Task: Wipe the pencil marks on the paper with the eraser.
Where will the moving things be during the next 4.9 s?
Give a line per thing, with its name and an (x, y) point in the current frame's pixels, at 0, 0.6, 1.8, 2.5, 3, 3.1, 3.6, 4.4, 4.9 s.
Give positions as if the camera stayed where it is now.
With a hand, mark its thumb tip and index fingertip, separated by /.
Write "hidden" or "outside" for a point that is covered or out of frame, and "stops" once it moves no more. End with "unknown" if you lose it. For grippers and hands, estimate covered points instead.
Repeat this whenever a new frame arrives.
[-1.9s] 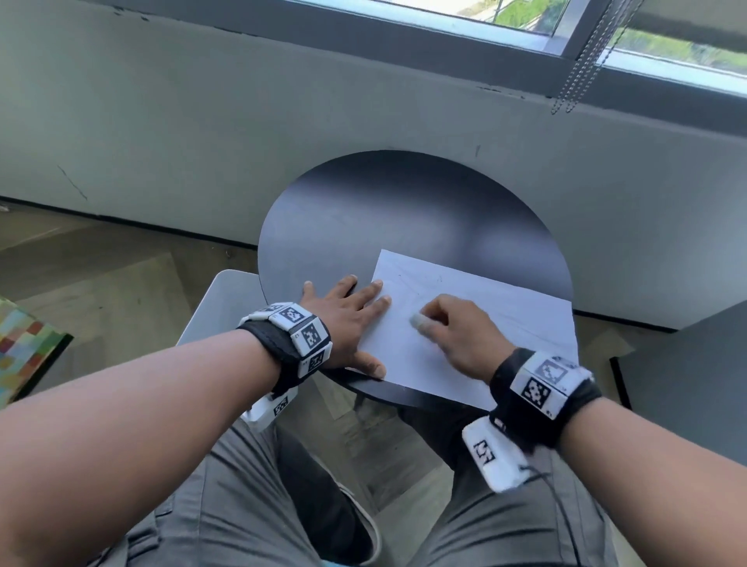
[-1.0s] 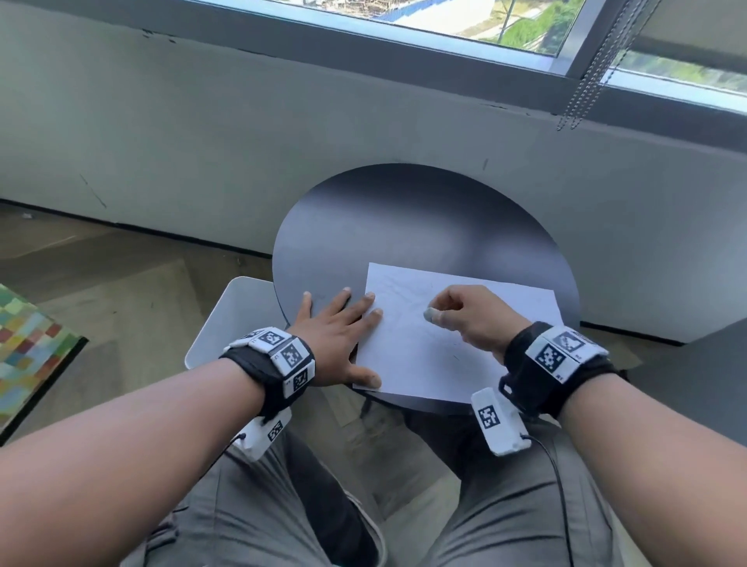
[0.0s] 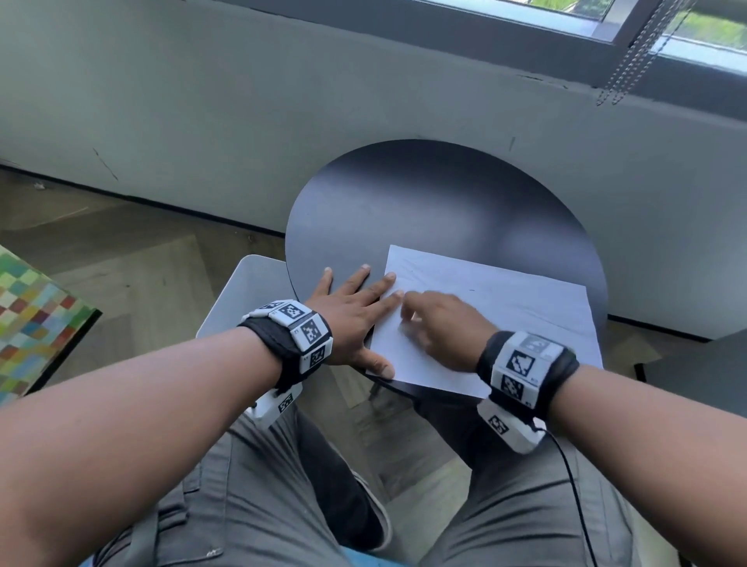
small white eraser: (407, 329) hidden (446, 299) (404, 362) (408, 310) (402, 320) (408, 326) (417, 336) (436, 317)
left hand: (395, 370)/(400, 289) (395, 371)/(395, 286) (398, 370)/(397, 283) (402, 379)/(398, 291) stops
right hand: (405, 321)/(403, 317) (396, 329)/(388, 322) (440, 296)/(444, 292) (403, 355)/(406, 349) (408, 309)/(411, 304) (404, 315)/(405, 311) (406, 346)/(400, 343) (418, 334)/(416, 329) (438, 312)/(444, 309)

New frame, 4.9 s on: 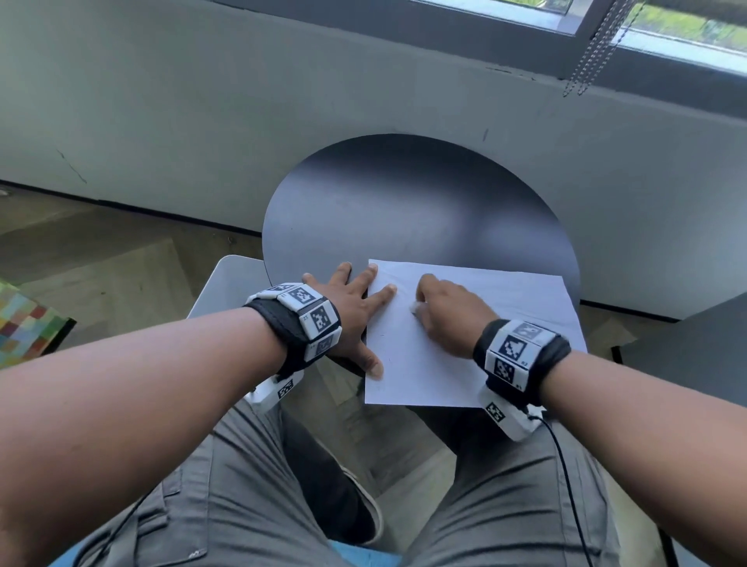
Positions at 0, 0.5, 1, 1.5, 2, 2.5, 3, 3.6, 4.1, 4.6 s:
white sheet of paper: (469, 333) (469, 333) (465, 323) (473, 335) (446, 292) stops
small white eraser: (416, 309) (428, 306) (441, 303) (436, 256) (425, 298) (398, 284) (401, 286) (404, 289) hidden hidden
left hand: (386, 376)/(392, 286) (385, 376)/(391, 285) (391, 370)/(380, 284) (389, 369)/(371, 306) (388, 336)/(389, 288) (380, 358)/(385, 270) (379, 362)/(387, 274) stops
right hand: (416, 303)/(423, 300) (387, 355)/(390, 347) (440, 298)/(451, 303) (432, 255)/(435, 264) (422, 296)/(433, 297) (398, 279)/(401, 277) (391, 299)/(396, 298) (402, 286)/(408, 282) (393, 317)/(392, 312) (397, 322)/(393, 316)

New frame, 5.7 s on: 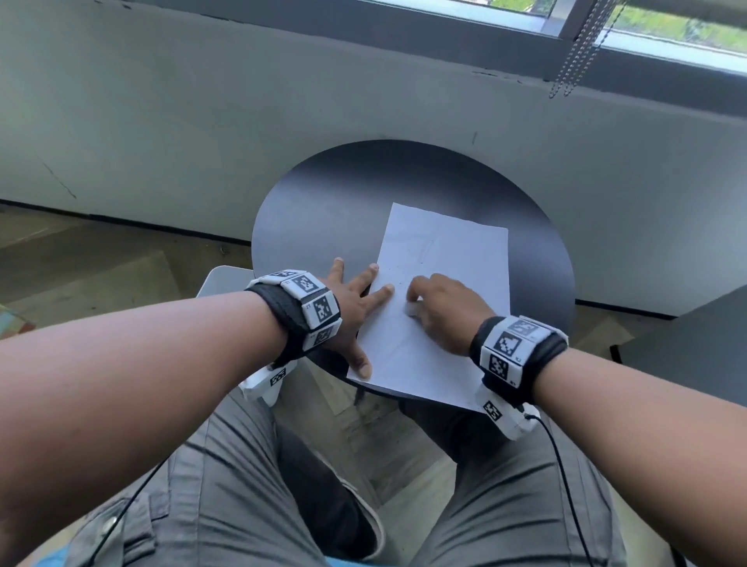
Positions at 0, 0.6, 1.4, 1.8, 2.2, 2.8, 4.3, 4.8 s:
small white eraser: (412, 307) (418, 323) hidden hidden hidden hidden (424, 376) (439, 340)
left hand: (371, 376)/(390, 285) (374, 369)/(390, 293) (376, 370)/(382, 280) (372, 369)/(386, 285) (371, 373)/(398, 294) (373, 368)/(400, 289) (393, 375)/(416, 304) (396, 374)/(417, 299)
right hand: (407, 305)/(409, 303) (416, 317)/(421, 317) (376, 336)/(375, 332) (377, 345)/(382, 343) (392, 353)/(399, 351) (392, 343)/(398, 341) (419, 367)/(417, 366) (434, 336)/(437, 335)

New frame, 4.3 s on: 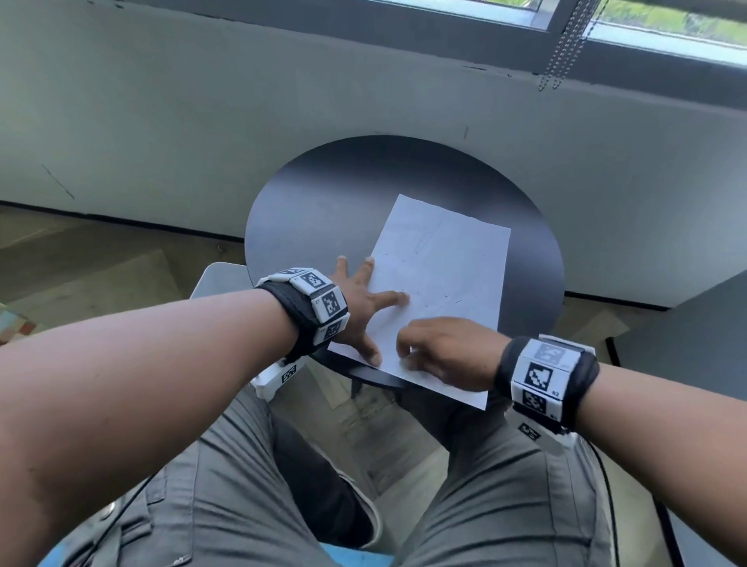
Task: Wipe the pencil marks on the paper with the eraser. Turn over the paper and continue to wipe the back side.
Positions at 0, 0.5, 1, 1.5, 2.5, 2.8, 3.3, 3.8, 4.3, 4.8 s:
white sheet of paper: (433, 293) (433, 293) (433, 293) (433, 293) (420, 195) (420, 154) (419, 186) (432, 169) (369, 239) (363, 251)
small white eraser: (407, 362) (423, 328) (506, 286) (521, 297) (521, 297) (521, 297) (521, 297) (521, 297) (506, 299) (459, 284)
left hand: (383, 365)/(406, 296) (386, 364)/(407, 291) (383, 339)/(389, 278) (388, 291)/(370, 268) (367, 209)/(367, 205) (341, 175)/(314, 188) (341, 226)/(329, 239) (336, 234)/(335, 242) (315, 265)/(309, 265) (344, 309)/(335, 253)
right hand: (408, 357)/(406, 355) (423, 326)/(426, 325) (505, 285)/(507, 287) (458, 321)/(459, 307) (478, 228)/(488, 223) (493, 179)/(501, 181) (487, 220)/(494, 231) (501, 212)/(502, 229) (511, 308)/(506, 296) (462, 286)/(474, 287)

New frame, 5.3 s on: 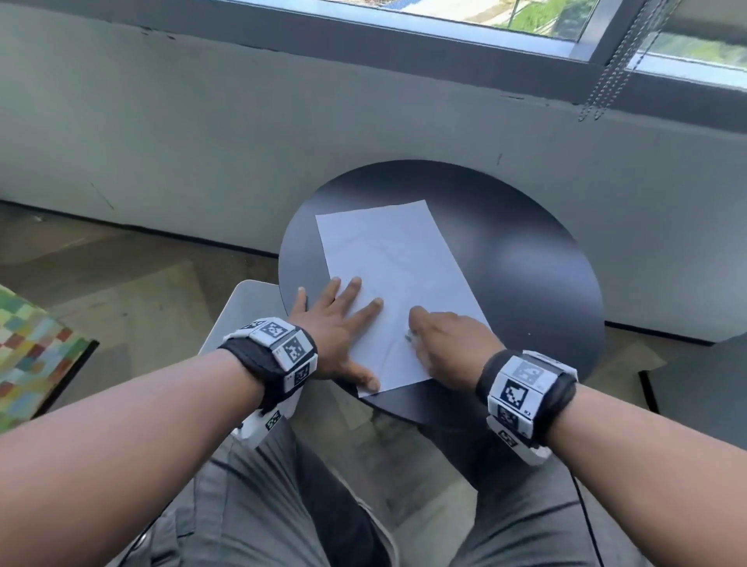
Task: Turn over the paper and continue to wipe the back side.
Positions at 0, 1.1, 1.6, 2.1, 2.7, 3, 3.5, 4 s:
white sheet of paper: (397, 292) (399, 294) (416, 298) stops
small white eraser: (411, 336) (417, 308) (377, 314) (371, 275) (380, 333) (390, 329) (406, 322) (428, 319)
left hand: (380, 385)/(378, 298) (381, 382)/(372, 292) (374, 378)/(355, 287) (372, 380)/(355, 287) (375, 382)/(359, 290) (375, 384)/(369, 293) (376, 386)/(391, 304) (379, 386)/(399, 305)
right hand: (411, 338)/(425, 338) (419, 307)/(432, 306) (381, 316)/(390, 312) (379, 273)/(387, 271) (384, 334)/(395, 327) (370, 359)/(385, 352) (406, 321)/(417, 319) (429, 320)/(440, 318)

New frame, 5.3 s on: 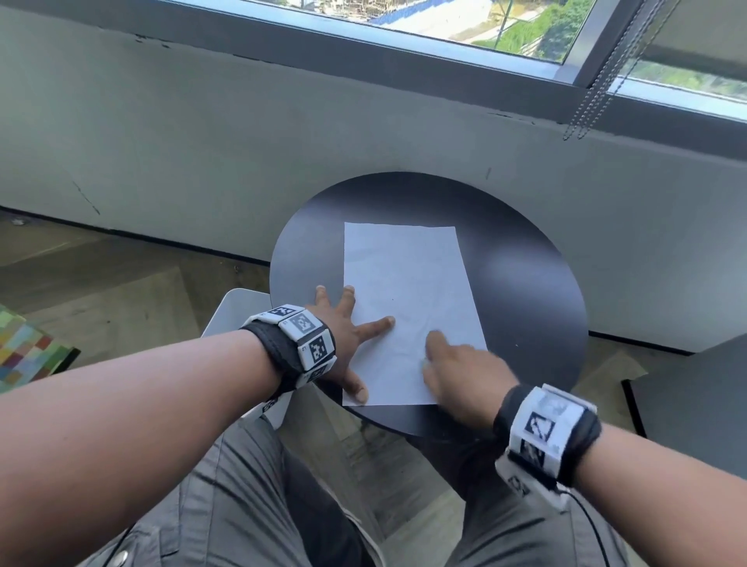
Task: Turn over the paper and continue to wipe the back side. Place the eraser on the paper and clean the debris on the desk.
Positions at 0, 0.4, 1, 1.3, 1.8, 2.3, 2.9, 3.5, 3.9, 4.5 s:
white sheet of paper: (409, 311) (409, 311) (409, 311) (409, 311) (409, 311) (353, 350) (433, 240) (444, 228) (479, 184) (439, 219)
small white eraser: hidden hidden hidden (367, 325) (509, 318) (527, 331) (527, 331) (527, 331) (518, 331) (509, 331)
left hand: (374, 398)/(394, 314) (373, 399)/(395, 314) (368, 398)/(370, 301) (366, 398)/(370, 302) (372, 398)/(360, 314) (293, 314)/(288, 334) (353, 241)/(367, 240) (360, 247)/(361, 233) (391, 268)/(397, 208) (374, 268)/(385, 254)
right hand: (433, 361)/(443, 358) (450, 351)/(459, 352) (380, 344)/(384, 332) (379, 327)/(383, 321) (505, 319)/(517, 314) (408, 409)/(399, 381) (503, 252)/(517, 250) (519, 230)/(520, 243) (506, 227)/(503, 227) (506, 334)/(513, 324)

